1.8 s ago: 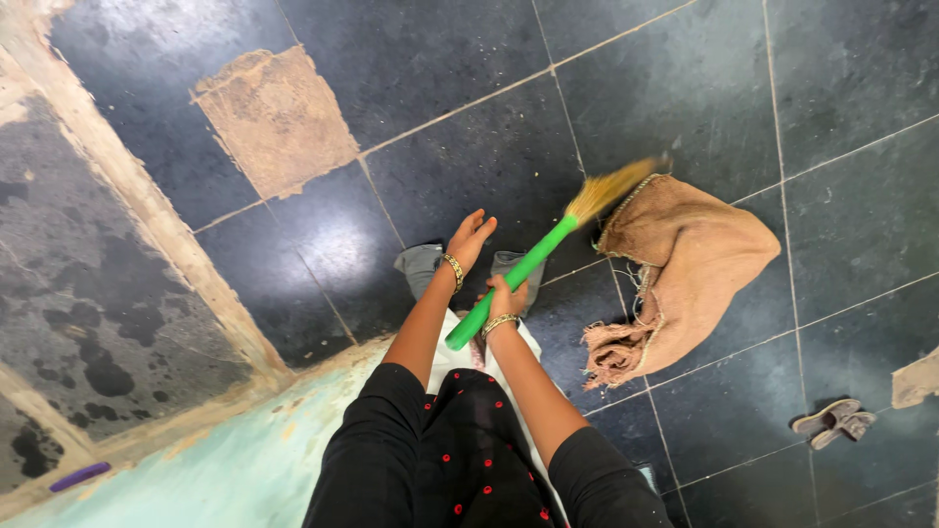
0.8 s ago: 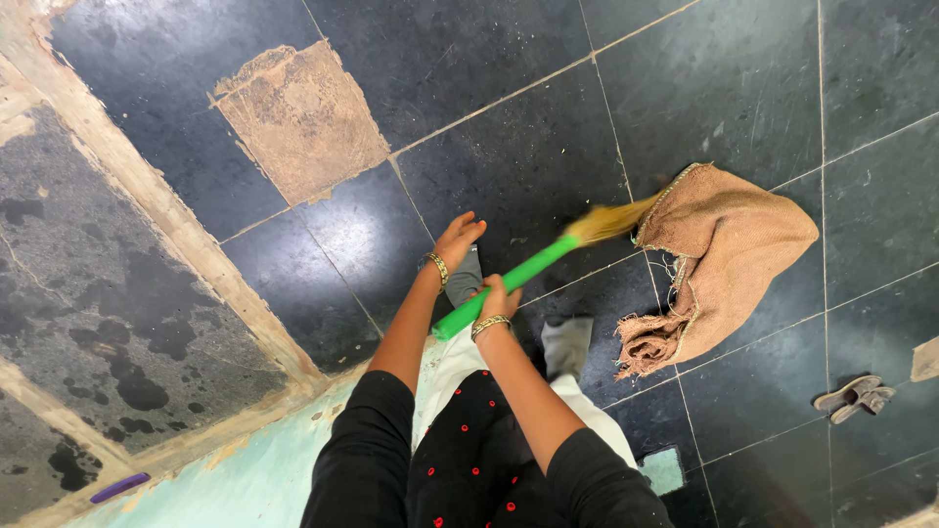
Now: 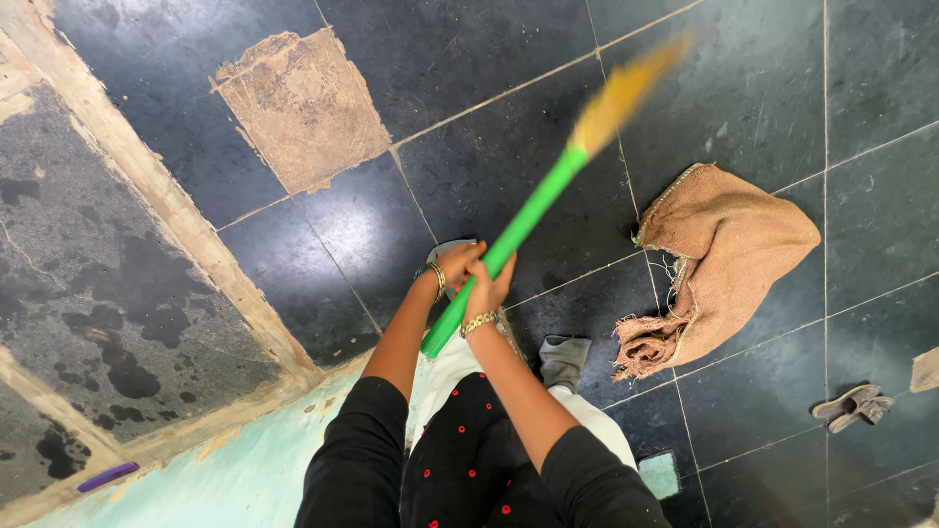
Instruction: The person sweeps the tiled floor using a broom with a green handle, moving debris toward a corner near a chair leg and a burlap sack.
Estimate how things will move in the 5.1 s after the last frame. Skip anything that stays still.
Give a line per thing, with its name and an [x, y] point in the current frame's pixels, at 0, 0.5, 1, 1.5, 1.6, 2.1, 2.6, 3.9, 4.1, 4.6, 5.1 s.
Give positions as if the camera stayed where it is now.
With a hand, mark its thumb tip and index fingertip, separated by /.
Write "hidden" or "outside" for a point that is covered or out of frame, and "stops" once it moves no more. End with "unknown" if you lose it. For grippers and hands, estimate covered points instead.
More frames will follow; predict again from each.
grass broom with green handle: [556, 180] [448, 137] [506, 203] [432, 183] [417, 155] [480, 145] [474, 112] [685, 80] [654, 119] [646, 228] [633, 90]
left hand: [484, 243]/[481, 260] [439, 215]/[441, 204] [459, 249]/[459, 237] [384, 224]/[379, 208] [369, 210]/[361, 194] [428, 243]/[418, 214] [404, 184]/[402, 176] [630, 155]/[575, 145] [622, 168]/[568, 162] [599, 208]/[549, 209] [588, 231]/[542, 233]
right hand: [471, 263]/[507, 237] [418, 239]/[435, 213] [436, 253]/[464, 240] [464, 257]/[449, 257] [464, 247]/[451, 248] [449, 188]/[447, 186] [448, 167]/[462, 156] [710, 174]/[710, 143] [712, 202]/[709, 159] [727, 222]/[687, 201] [702, 162]/[703, 126]

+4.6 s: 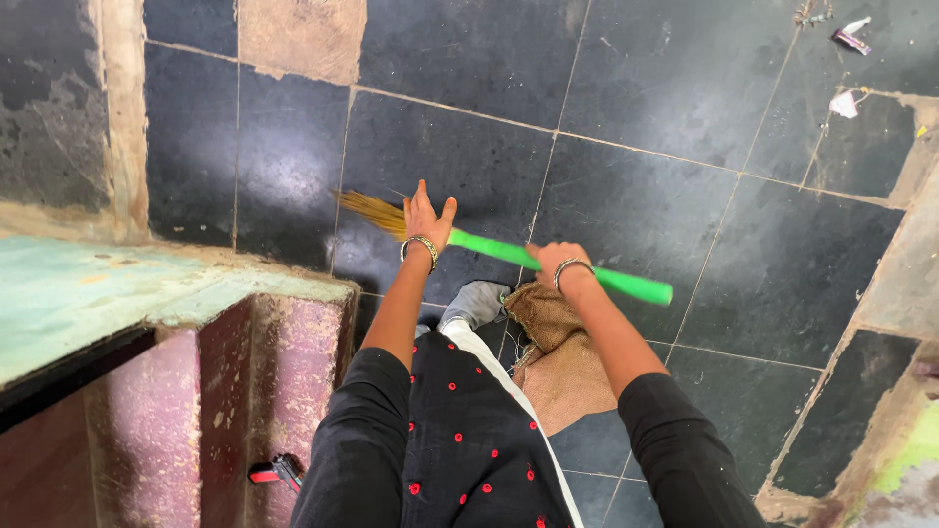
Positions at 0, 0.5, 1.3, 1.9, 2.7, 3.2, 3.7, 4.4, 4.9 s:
grass broom with green handle: [481, 245] [526, 124] [470, 170] [396, 152] [474, 68] [300, 128] [283, 202] [278, 76] [197, 239]
left hand: [454, 202]/[418, 181] [436, 217]/[402, 199] [420, 219]/[385, 201] [402, 227]/[368, 212] [365, 223]/[330, 212] [332, 214]/[309, 210] [294, 226]/[271, 225] [264, 212]/[246, 211] [276, 239]/[270, 245]
right hand: [540, 277]/[524, 245] [547, 216]/[562, 189] [516, 215]/[536, 207] [470, 230]/[473, 196] [486, 182]/[504, 146] [400, 219]/[383, 171] [371, 221]/[349, 196] [350, 198]/[336, 145] [295, 242]/[261, 228]

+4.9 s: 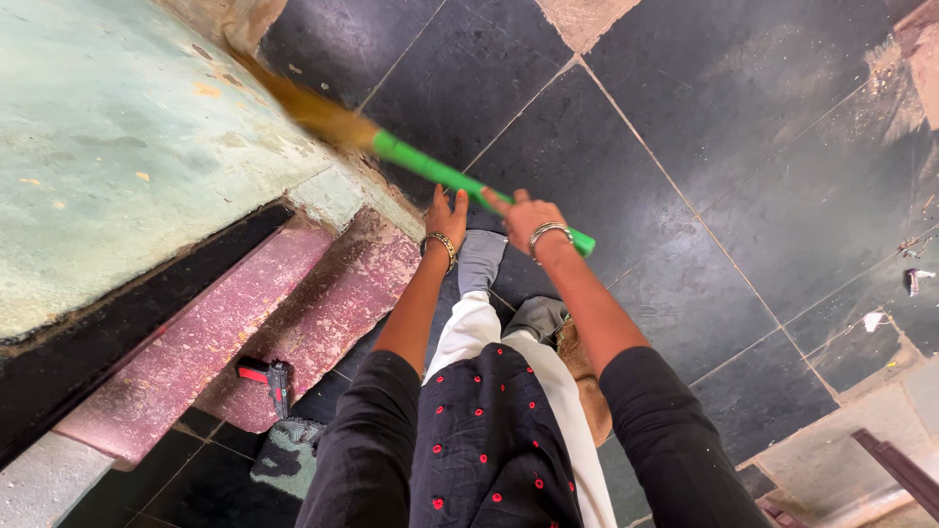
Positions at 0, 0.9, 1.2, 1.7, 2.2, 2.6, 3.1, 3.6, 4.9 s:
grass broom with green handle: [408, 157] [411, 37] [356, 91] outside [330, 20] outside outside outside outside
left hand: [463, 193]/[436, 184] [454, 162]/[431, 157] [428, 139]/[401, 133] [439, 92]/[408, 92] [424, 75]/[392, 83] [411, 64]/[379, 76] [414, 39]/[382, 52] [374, 37]/[344, 50] outside
right hand: [511, 226]/[484, 189] [508, 195]/[474, 170] [483, 167]/[446, 156] [570, 69]/[588, 10] [498, 111]/[450, 105] [558, 99]/[527, 56] [492, 48]/outside [448, 31]/outside outside

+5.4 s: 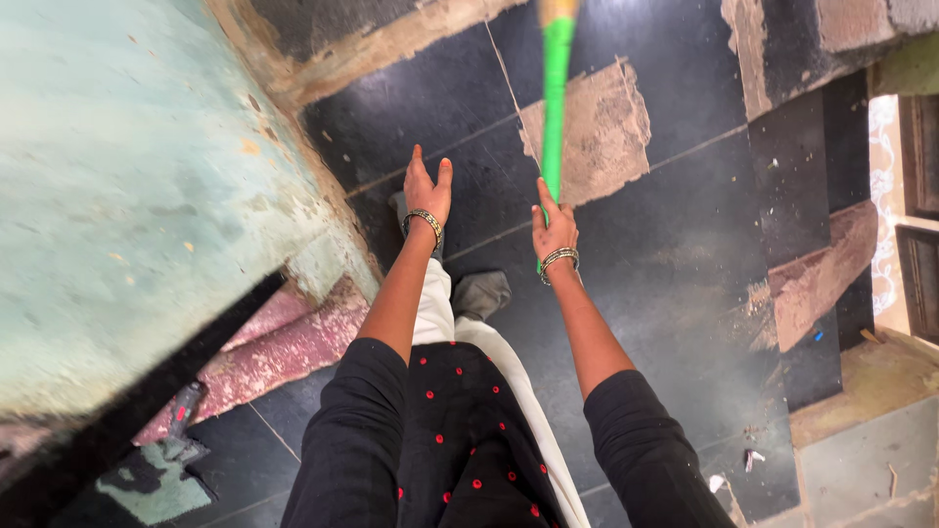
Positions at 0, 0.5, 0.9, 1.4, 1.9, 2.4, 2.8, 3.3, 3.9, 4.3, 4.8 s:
grass broom with green handle: [556, 62] [665, 187] [513, 172] [612, 263] [607, 299] [605, 343] [648, 378] [778, 432] [628, 427] [723, 439] [766, 432]
left hand: [449, 160]/[414, 145] [471, 207]/[440, 187] [466, 236]/[437, 213] [467, 269]/[442, 243] [530, 308]/[511, 277] [589, 357]/[576, 325] [617, 393]/[604, 360] [646, 410]/[632, 377] [647, 421]/[635, 388] [661, 426]/[650, 394] [665, 423]/[655, 390]
right hand: [536, 208]/[542, 178] [572, 264]/[603, 239] [514, 312]/[511, 277] [548, 356]/[567, 327] [558, 411]/[572, 378] [577, 441]/[599, 426] [639, 465]/[654, 455] [696, 477]/[729, 480] [647, 509]/[650, 485] [685, 511]/[704, 498] [697, 479]/[732, 477]

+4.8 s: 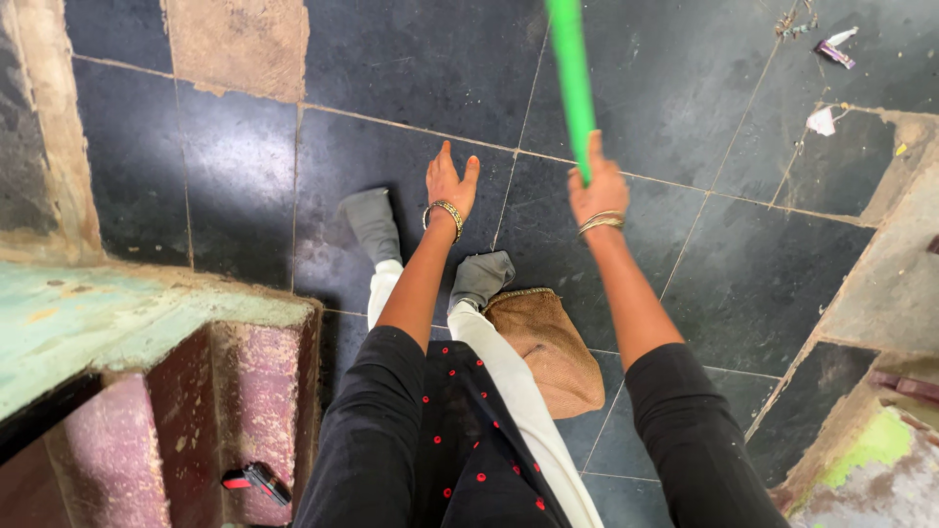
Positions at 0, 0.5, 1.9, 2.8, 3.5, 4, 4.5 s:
grass broom with green handle: [568, 37] [359, 83] outside [575, 75] outside [570, 187] [551, 192]
left hand: [477, 160]/[443, 143] [438, 119]/[404, 93] [369, 36]/[339, 7] [432, 57]/[415, 28] [437, 69]/[420, 38] [476, 138]/[467, 108] [467, 186]/[463, 161]
right hand: [577, 171]/[600, 127] [474, 162]/[452, 130] [429, 75]/[426, 36] [467, 121]/[491, 129] [474, 87]/[520, 57] [487, 202]/[492, 211] [457, 235]/[460, 241]

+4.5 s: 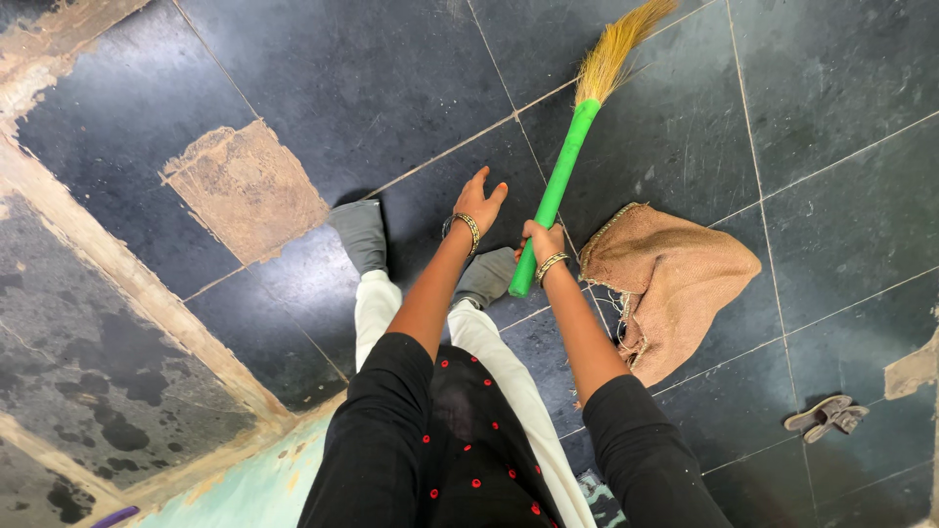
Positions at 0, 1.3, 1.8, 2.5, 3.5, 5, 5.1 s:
grass broom with green handle: [577, 133] [431, 99] outside [452, 108] [432, 236] [171, 6] [191, 43]
left hand: [503, 186]/[484, 167] [323, 105]/[313, 96] [311, 111]/[306, 107] [413, 237]/[425, 220] [344, 210]/[340, 191] [169, 101]/[163, 88] [169, 101]/[163, 89]
right hand: [524, 230]/[530, 232] [356, 174]/[379, 181] [293, 148]/[311, 138] [441, 211]/[439, 207] [383, 257]/[402, 255] [161, 113]/[181, 91] [166, 119]/[186, 115]

